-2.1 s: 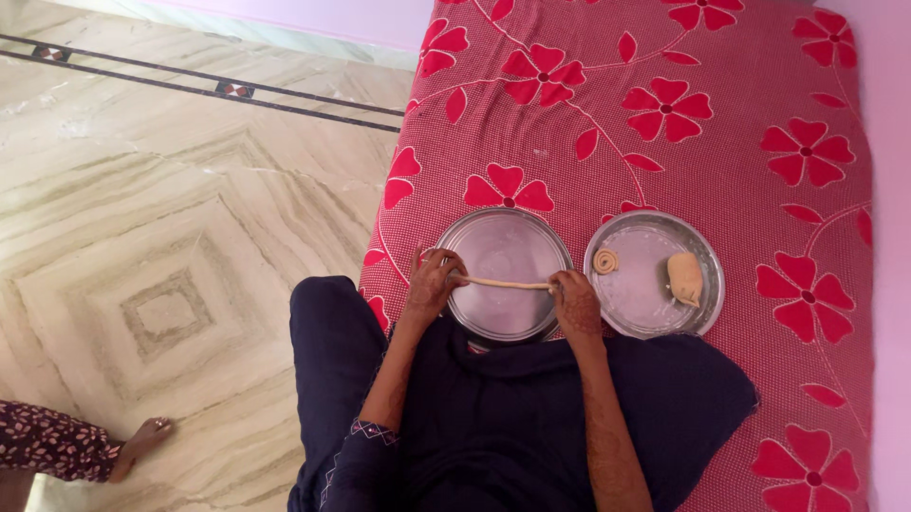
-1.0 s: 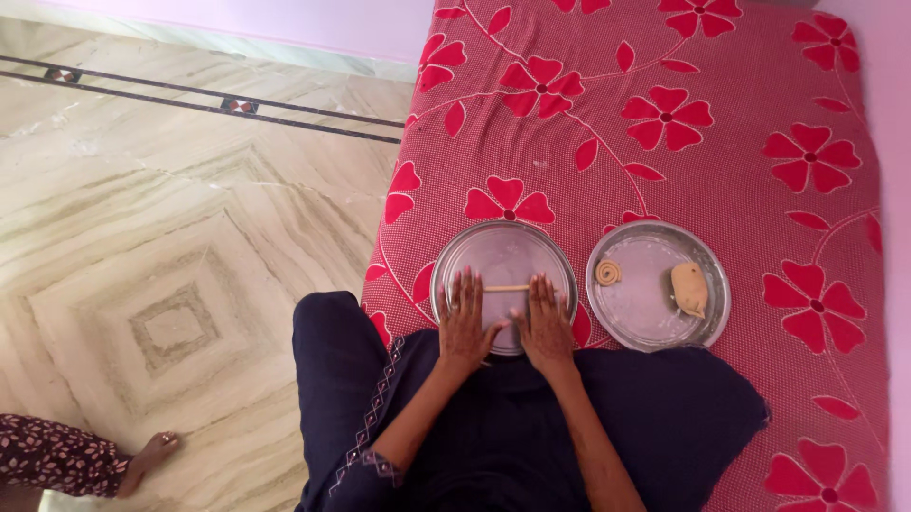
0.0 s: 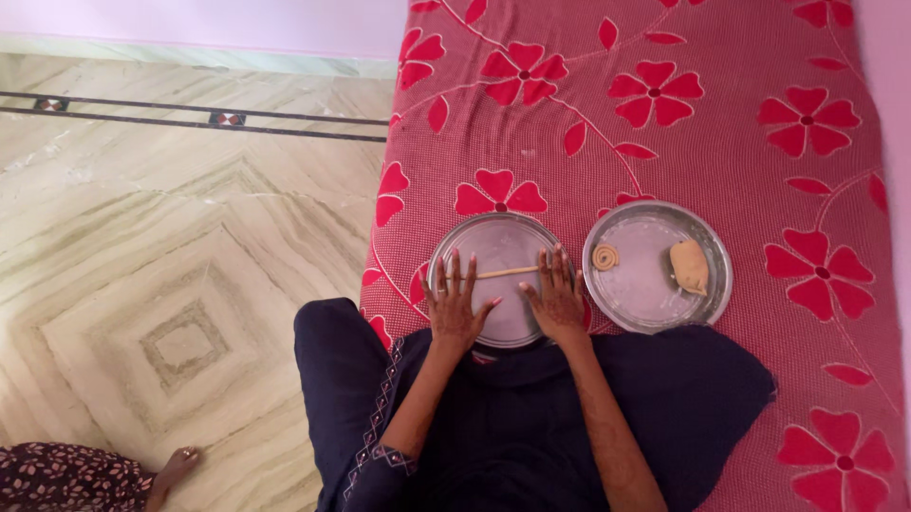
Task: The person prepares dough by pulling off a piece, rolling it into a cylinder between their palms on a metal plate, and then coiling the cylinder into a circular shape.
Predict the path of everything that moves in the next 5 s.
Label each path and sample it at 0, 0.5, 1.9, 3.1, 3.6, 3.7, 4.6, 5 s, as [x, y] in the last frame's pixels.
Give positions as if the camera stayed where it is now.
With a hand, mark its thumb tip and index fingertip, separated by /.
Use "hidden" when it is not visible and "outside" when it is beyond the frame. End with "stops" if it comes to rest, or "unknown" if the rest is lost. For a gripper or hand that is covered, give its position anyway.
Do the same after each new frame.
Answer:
left hand: [499, 302]/[471, 258] [492, 300]/[464, 259] [480, 309]/[441, 271] [515, 315]/[482, 272] [505, 314]/[474, 272] [501, 309]/[472, 268] [487, 304]/[452, 269] [477, 302]/[444, 271]
right hand: [521, 287]/[544, 250] [523, 286]/[554, 251] [540, 294]/[575, 264] [511, 306]/[518, 269] [524, 298]/[533, 264] [525, 294]/[535, 259] [546, 288]/[567, 260] [556, 288]/[578, 263]

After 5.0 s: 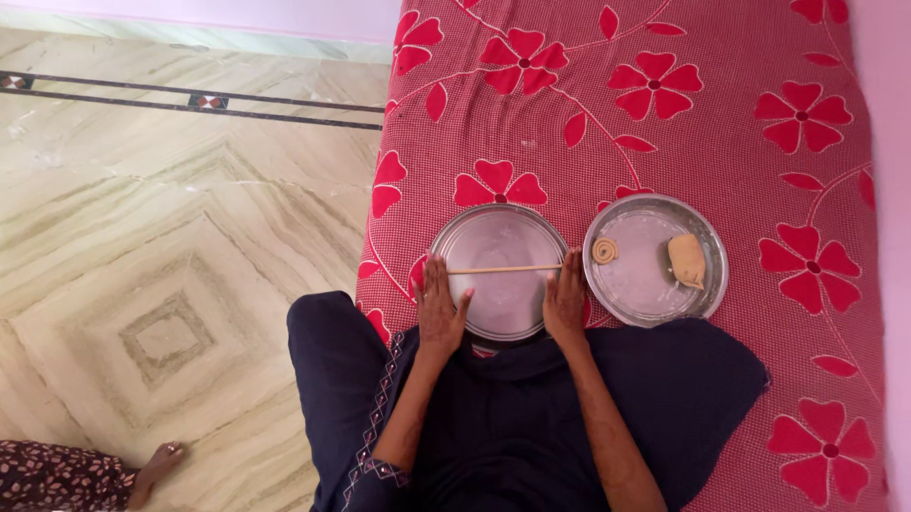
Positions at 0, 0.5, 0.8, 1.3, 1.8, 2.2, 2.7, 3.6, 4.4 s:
strand of tan dough: [504, 269] [503, 266] [503, 266] [504, 267] [512, 243] [516, 252] [521, 258] [518, 263] [513, 261]
left hand: [471, 290]/[437, 258] [458, 290]/[424, 262] [434, 283]/[423, 258] [436, 271]/[434, 264] [465, 218]/[463, 200] [451, 288]/[453, 278] [502, 314]/[482, 297] [494, 312]/[502, 304] [490, 296]/[490, 292]
right hand: [550, 275]/[573, 250] [565, 279]/[576, 256] [569, 280]/[574, 266] [568, 265]/[573, 262] [552, 282]/[558, 275] [495, 308]/[498, 301] [517, 298]/[509, 281] [526, 290]/[526, 271] [509, 305]/[502, 294]

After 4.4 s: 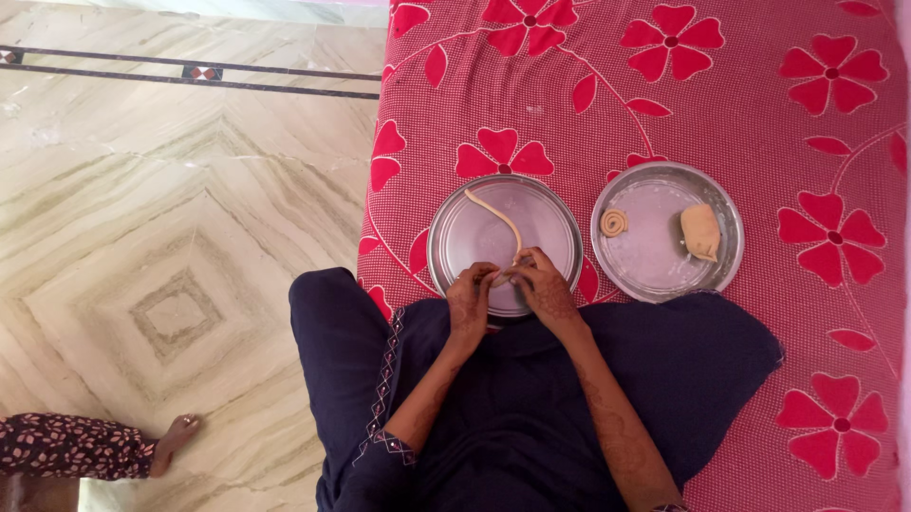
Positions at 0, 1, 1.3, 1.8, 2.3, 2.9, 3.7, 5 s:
strand of tan dough: [517, 235] [515, 236] [515, 237] [515, 239] [515, 239] [514, 239] [518, 243] [495, 257]
left hand: [493, 272]/[493, 268] [490, 277]/[484, 262] [491, 280]/[496, 265] [488, 283]/[498, 270] [495, 285]/[498, 270] [496, 285]/[497, 268] [488, 210]/[491, 188] [440, 274]/[435, 273]
right hand: [513, 281]/[506, 269] [514, 279]/[509, 268] [515, 277]/[510, 269] [518, 273]/[514, 259] [516, 268]/[520, 248] [507, 284]/[504, 270] stops

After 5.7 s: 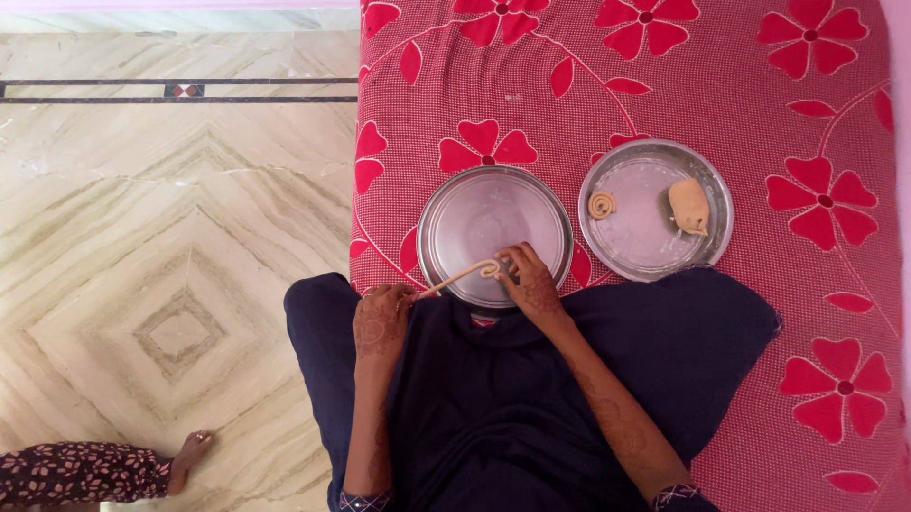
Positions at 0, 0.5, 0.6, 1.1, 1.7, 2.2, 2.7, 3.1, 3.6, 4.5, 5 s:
strand of tan dough: [477, 267] [475, 271] [476, 272] [476, 272] [488, 292] [493, 285] [496, 273] [495, 270] [488, 274] stops
left hand: [410, 293]/[409, 293] [429, 311]/[424, 315] [443, 316]/[432, 320] [461, 299]/[453, 290] [483, 276]/[501, 264] [481, 278]/[499, 264] [468, 278]/[496, 251] [464, 274]/[487, 251] [463, 258]/[470, 246] [459, 262]/[460, 256] [466, 269]/[471, 258]
right hand: [495, 279]/[497, 255] [492, 280]/[495, 257] [487, 285]/[490, 262] [466, 325]/[470, 309] [522, 310]/[522, 301] [540, 301]/[543, 295] [535, 256]/[539, 247] [513, 255]/[518, 239] [490, 268]/[489, 255] [473, 292]/[468, 274] [500, 287]/[503, 280]

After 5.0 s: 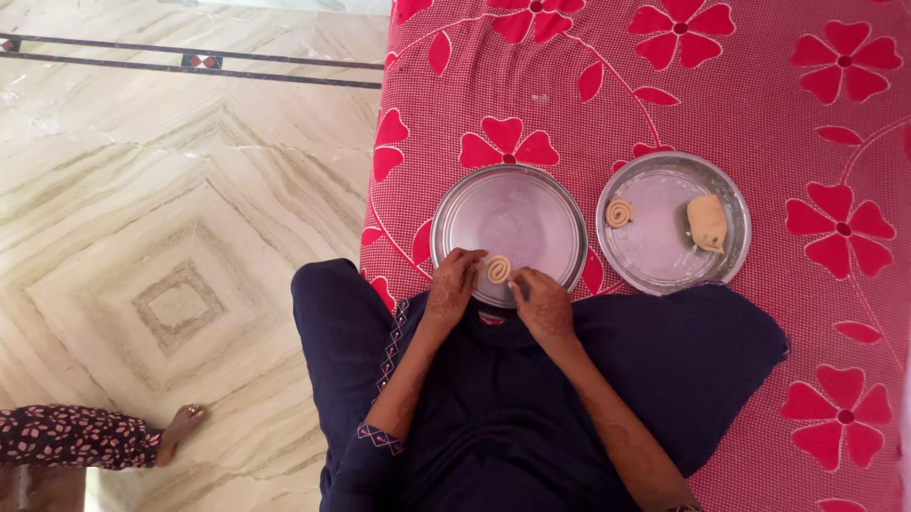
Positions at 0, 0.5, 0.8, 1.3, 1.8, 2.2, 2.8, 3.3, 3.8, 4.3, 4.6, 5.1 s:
left hand: [478, 264]/[484, 253] [474, 267]/[477, 251] [476, 269]/[478, 255] [478, 271]/[478, 256] [481, 274]/[483, 255] [478, 288]/[486, 249] [484, 287]/[491, 253] [492, 293]/[495, 254] [497, 289]/[497, 253] [481, 293]/[480, 246] [490, 296]/[491, 247] [488, 273]/[475, 237]
right hand: [510, 284]/[514, 278] [473, 298]/[488, 285] [479, 296]/[489, 291] [485, 293]/[495, 289] [494, 290]/[514, 271] [495, 294]/[509, 254] [497, 293]/[505, 256] [500, 295]/[504, 255] [504, 296]/[504, 254] [503, 288]/[504, 253] [504, 275]/[510, 255] [512, 268]/[514, 254]

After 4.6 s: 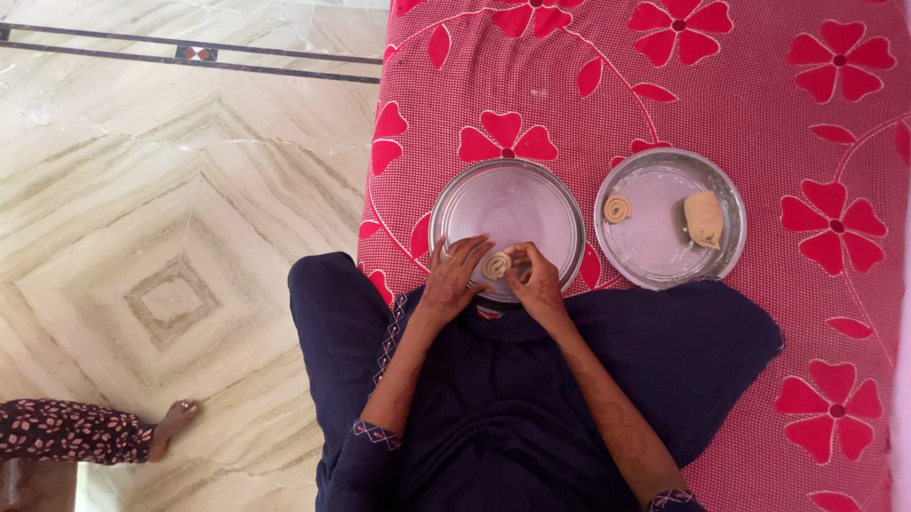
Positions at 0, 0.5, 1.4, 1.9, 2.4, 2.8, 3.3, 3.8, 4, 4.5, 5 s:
strand of tan dough: [497, 265] [502, 262] [480, 265] [483, 264] [506, 274] [526, 282] [532, 280] [538, 279] [533, 278] [541, 283] [546, 279]
left hand: [489, 290]/[492, 241] [488, 267]/[476, 231] [426, 244]/[490, 234] [423, 245]/[492, 233] [539, 301]/[537, 253] [515, 310]/[503, 241] [563, 325]/[537, 258] [544, 336]/[524, 262] [568, 339]/[553, 273] [526, 330]/[514, 263] [562, 324]/[546, 265]
right hand: [504, 270]/[510, 250] [512, 262]/[514, 249] [499, 282]/[502, 243] [497, 293]/[496, 245] [552, 247]/[518, 222] [551, 242]/[514, 213] [547, 244]/[512, 215] [555, 242]/[524, 210] [554, 245]/[522, 211] [561, 243]/[530, 207] [566, 240]/[537, 205]

